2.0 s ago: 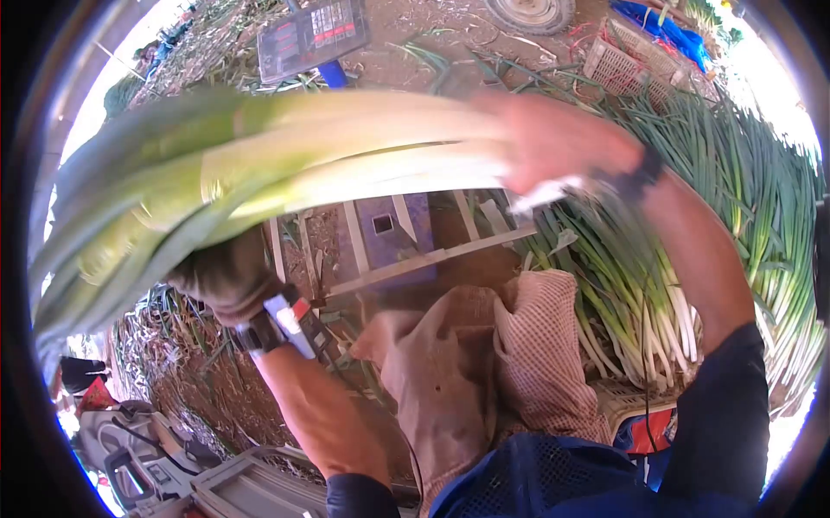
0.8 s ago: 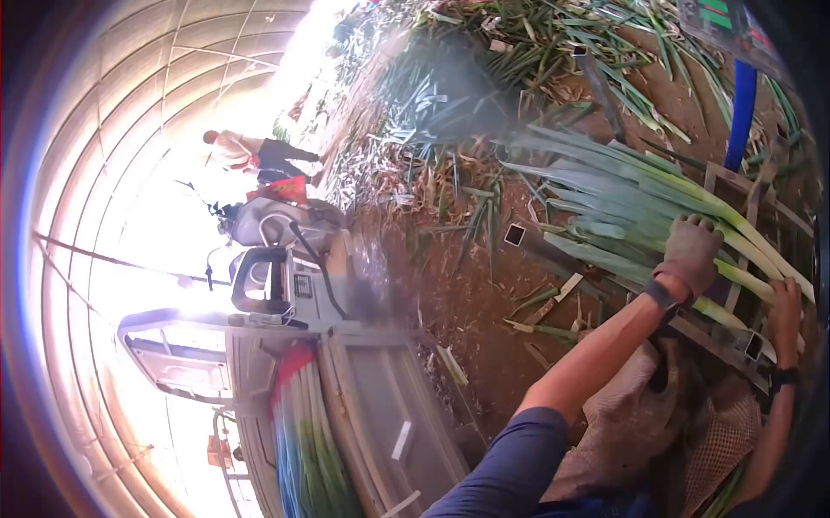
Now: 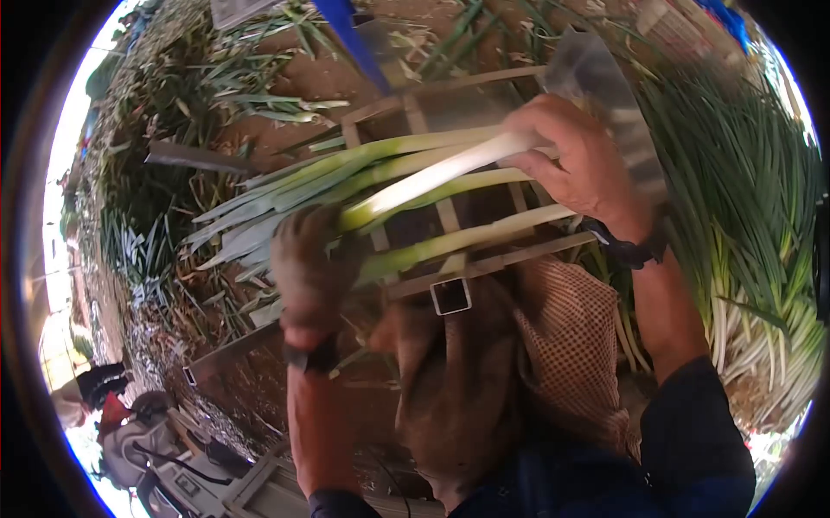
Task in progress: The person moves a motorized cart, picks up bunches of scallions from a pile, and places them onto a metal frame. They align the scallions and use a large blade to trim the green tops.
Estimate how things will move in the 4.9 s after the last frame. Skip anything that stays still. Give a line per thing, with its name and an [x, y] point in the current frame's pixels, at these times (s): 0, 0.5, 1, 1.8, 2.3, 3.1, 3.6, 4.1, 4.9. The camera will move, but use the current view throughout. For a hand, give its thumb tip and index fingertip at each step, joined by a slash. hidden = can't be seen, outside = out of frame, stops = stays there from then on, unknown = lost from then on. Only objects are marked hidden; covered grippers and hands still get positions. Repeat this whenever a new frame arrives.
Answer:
bunch of scallions: [383, 197] [406, 194] [409, 197] [372, 201] [331, 226] [376, 196] [366, 200] [376, 202] [386, 196]
loose scallion leaf: hidden hidden hidden hidden [219, 241] [210, 330] stops
left hand: [346, 234]/[338, 207] [387, 244]/[377, 223] [370, 242]/[372, 217] [318, 225]/[330, 192] [231, 273]/[233, 252] [202, 434]/[189, 426] [402, 216]/[386, 202] [412, 227]/[394, 215] [391, 197]/[370, 175]
right hand: [510, 153]/[509, 128] [550, 190]/[548, 179] [540, 204]/[537, 188] [531, 201]/[542, 201] [563, 236]/[561, 211] [544, 192]/[534, 158] [549, 185]/[536, 171] [549, 166]/[538, 153] [489, 157]/[471, 128]

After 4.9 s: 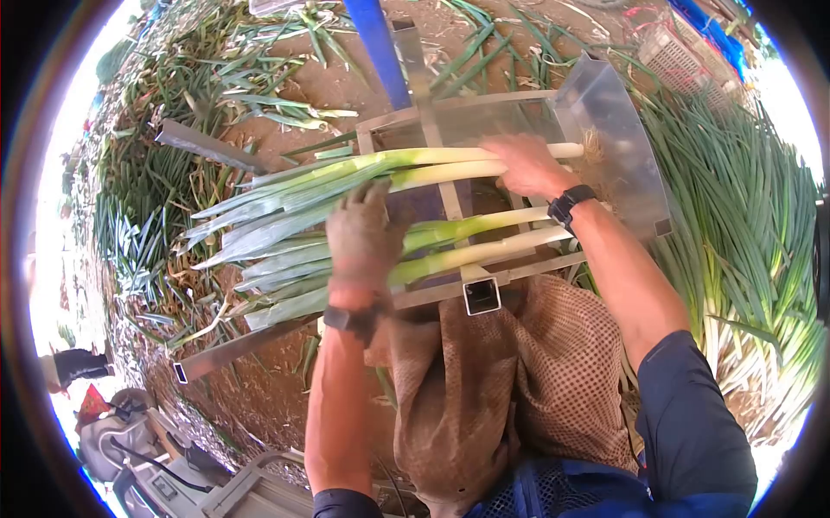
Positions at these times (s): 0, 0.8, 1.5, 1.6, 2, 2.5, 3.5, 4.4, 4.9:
bunch of scallions: [396, 207] [420, 219] [390, 213] stops
bunch of scallions: hidden hidden [716, 298] [715, 290] [726, 274] [718, 297] [716, 337] [754, 377] [770, 398]
left hand: [406, 207]/[386, 182] [398, 217]/[388, 209] [407, 350]/[395, 323] [412, 360]/[400, 333] [578, 386]/[564, 351] [681, 379]/[676, 375] [684, 396]/[683, 394] [749, 370]/[748, 374] [783, 407]/[772, 381]
right hand: [500, 175]/[485, 145] [524, 221]/[518, 206] [715, 345]/[721, 334] [712, 337]/[719, 323] [727, 327]/[732, 318] [703, 356]/[703, 348] [695, 397]/[691, 383] [725, 477]/[713, 450] [697, 511]/[725, 456]

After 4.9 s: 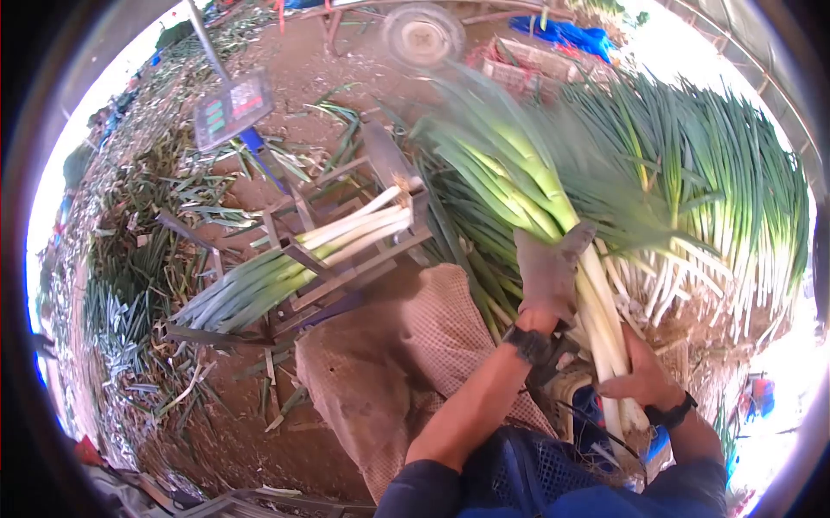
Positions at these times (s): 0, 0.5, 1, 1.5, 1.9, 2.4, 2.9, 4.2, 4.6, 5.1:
bunch of scallions: [560, 227] [252, 193] [286, 237] [287, 232] [294, 234] [304, 234] [288, 237] stops
bunch of scallions: hidden hidden hidden hidden hidden [502, 220] [545, 256] [522, 244] [542, 260] [488, 170]
left hand: [587, 221]/[560, 217] [116, 222]/[125, 186] [239, 270]/[246, 276] [279, 229]/[265, 213] [275, 223]/[265, 221] [272, 227]/[268, 229] [249, 263]/[247, 259] [532, 310]/[539, 297] [522, 253]/[542, 257] [382, 158]/[426, 113]
right hand: [601, 390]/[600, 324] [454, 236]/[412, 181] [357, 202]/[349, 197] [351, 220]/[352, 212] [338, 206]/[339, 203] [354, 224]/[354, 220] [566, 301]/[579, 286] [531, 314]/[520, 319] [546, 357]/[544, 350] [613, 336]/[618, 297]

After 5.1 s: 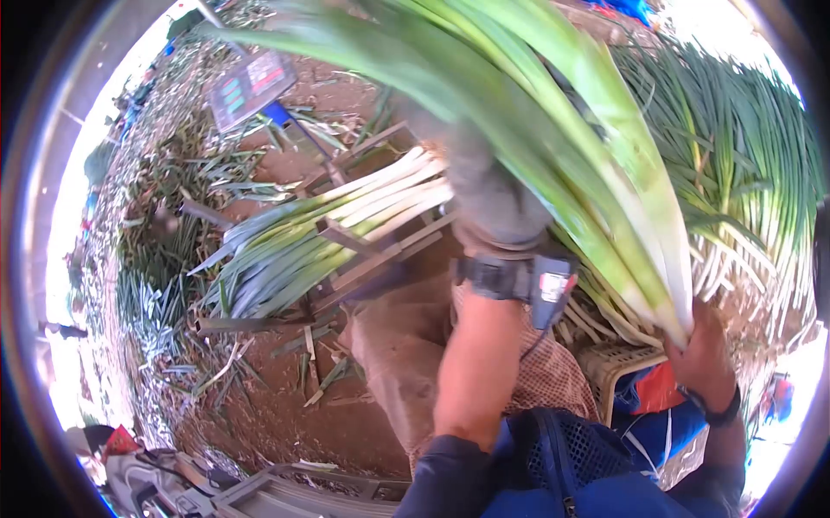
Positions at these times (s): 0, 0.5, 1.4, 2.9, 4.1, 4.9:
bunch of scallions: [571, 155] [263, 189] [323, 186] [336, 184] stops
left hand: [442, 139]/[494, 80] [237, 256]/[226, 247] [307, 185]/[307, 179] [317, 193]/[313, 172] [313, 186]/[314, 173] [318, 177]/[310, 177]
right hand: [671, 338]/[682, 298] [359, 127]/[352, 124] [339, 169]/[337, 163] [402, 154]/[394, 150] [374, 164]/[372, 158] [377, 154]/[382, 147]

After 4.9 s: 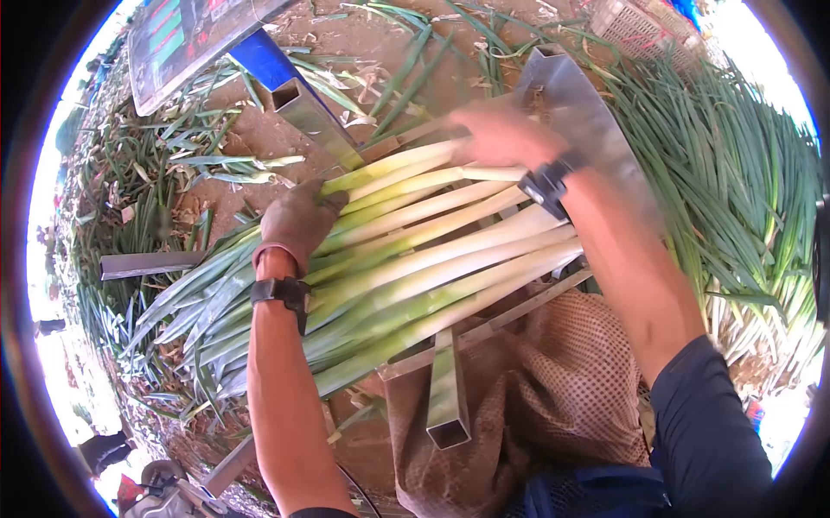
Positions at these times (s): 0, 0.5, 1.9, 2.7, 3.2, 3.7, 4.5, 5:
bunch of scallions: [357, 194] [366, 190] [317, 206] stops
bunch of scallions: hidden hidden [668, 292] [662, 310] [684, 321] [667, 349] [688, 353] [671, 369]
left hand: [344, 194]/[323, 186] [349, 196]/[328, 189] [272, 329]/[256, 297] outside/[455, 502] [698, 388]/[689, 379] [673, 369]/[672, 367] [688, 351]/[680, 356] [663, 334]/[657, 343]
right hand: [460, 162]/[464, 145] [496, 159]/[489, 153] [664, 332]/[669, 323] [674, 364]/[683, 350] [689, 373]/[690, 357] [683, 387]/[676, 384] [687, 444]/[685, 440] [683, 458]/[681, 446]

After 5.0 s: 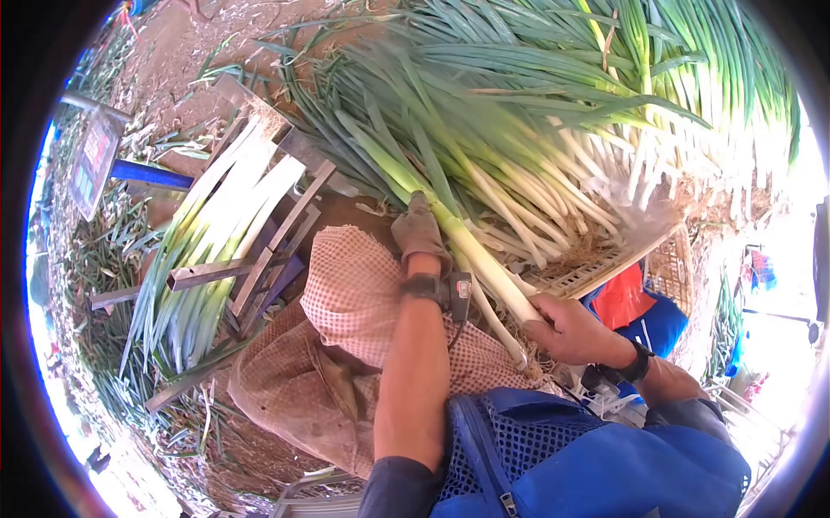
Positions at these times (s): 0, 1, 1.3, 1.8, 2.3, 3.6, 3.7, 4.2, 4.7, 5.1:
bunch of scallions: [441, 218] [471, 186] [482, 186] [486, 231] [507, 245] [105, 305] [154, 295] [187, 274] [188, 280] [221, 238]
left hand: [415, 188]/[432, 202] [504, 255]/[496, 273] [516, 269]/[515, 276] [541, 279]/[540, 300] [497, 201]/[518, 220] [102, 376]/[102, 337] [149, 348]/[160, 324] [182, 259]/[179, 257] [168, 333]/[170, 340] [150, 359]/[150, 353]
right hand: [530, 324]/[529, 310] [564, 304]/[543, 301] [573, 291]/[565, 285] [570, 345]/[549, 302] [610, 393]/[581, 342] [184, 203]/[172, 199] [230, 199]/[217, 197] [277, 193]/[254, 190] [277, 190]/[253, 188] [341, 249]/[342, 245]

